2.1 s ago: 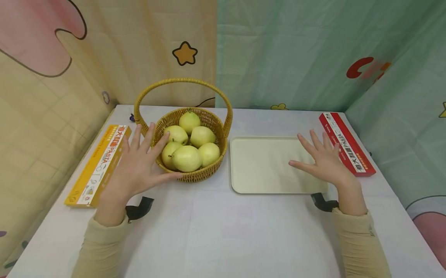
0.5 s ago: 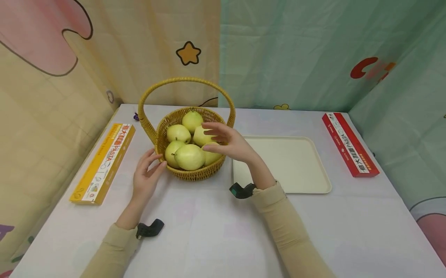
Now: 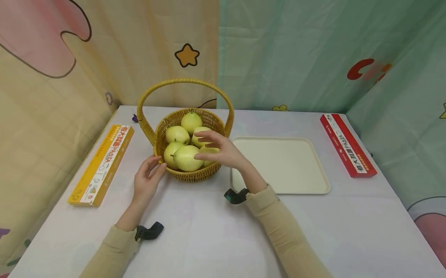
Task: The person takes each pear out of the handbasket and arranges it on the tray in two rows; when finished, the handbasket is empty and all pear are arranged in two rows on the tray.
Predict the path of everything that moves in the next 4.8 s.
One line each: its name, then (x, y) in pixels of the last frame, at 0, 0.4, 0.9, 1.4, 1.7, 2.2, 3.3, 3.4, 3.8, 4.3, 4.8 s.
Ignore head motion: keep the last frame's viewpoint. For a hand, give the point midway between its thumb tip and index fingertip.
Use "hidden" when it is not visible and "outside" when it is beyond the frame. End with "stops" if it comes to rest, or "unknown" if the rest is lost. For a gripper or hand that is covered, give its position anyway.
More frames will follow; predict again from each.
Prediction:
yellow-green pear: (188, 158) (188, 158) (187, 158) (188, 158) (188, 158) (191, 155) (264, 117) (263, 120) (255, 132) (247, 141) (248, 141)
right hand: (194, 146) (189, 150) (186, 155) (184, 157) (184, 157) (186, 153) (265, 114) (265, 117) (256, 129) (248, 135) (248, 130)

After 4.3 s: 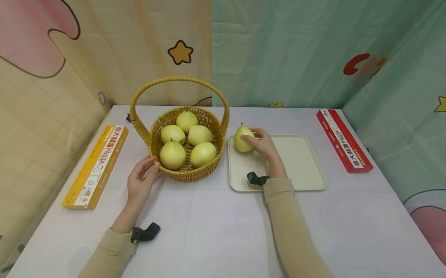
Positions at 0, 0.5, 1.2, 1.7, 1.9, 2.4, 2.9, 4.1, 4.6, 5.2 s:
right hand: (245, 133) (244, 127) (240, 132) (238, 134) (237, 135) (235, 134) (235, 132) (238, 131) (246, 120) (235, 115)

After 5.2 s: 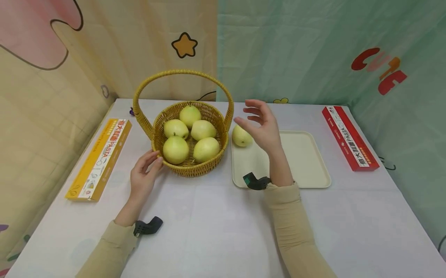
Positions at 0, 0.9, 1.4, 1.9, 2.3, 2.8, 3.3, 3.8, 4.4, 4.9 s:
right hand: (240, 111) (202, 134) (198, 139) (196, 142) (196, 145) (196, 147) stops

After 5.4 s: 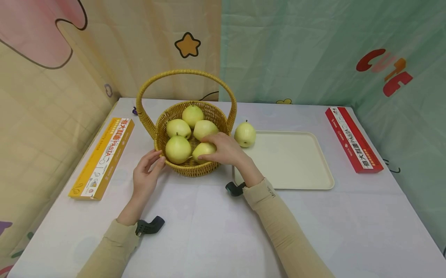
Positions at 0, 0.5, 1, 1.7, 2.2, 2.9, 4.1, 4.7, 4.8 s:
yellow-green pear: (205, 152) (204, 151) (204, 151) (205, 151) (204, 151) (205, 143) (279, 122) (281, 130) (281, 131)
right hand: (198, 149) (198, 148) (198, 149) (198, 149) (197, 148) (200, 136) (284, 110) (285, 118) (285, 119)

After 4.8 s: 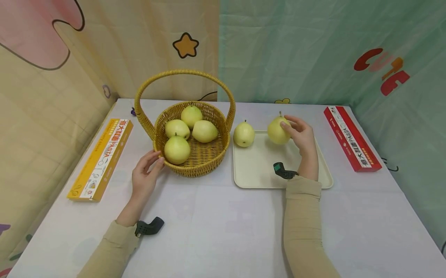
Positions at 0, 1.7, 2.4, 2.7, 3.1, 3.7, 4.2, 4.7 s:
right hand: (283, 118) (275, 127) stops

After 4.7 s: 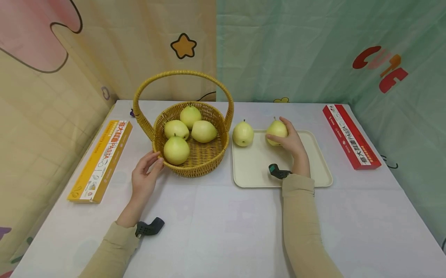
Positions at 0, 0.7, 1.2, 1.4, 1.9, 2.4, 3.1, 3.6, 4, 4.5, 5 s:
right hand: (274, 125) (282, 117) (281, 96) (258, 98) (200, 119) (186, 131) (179, 142) (176, 146) stops

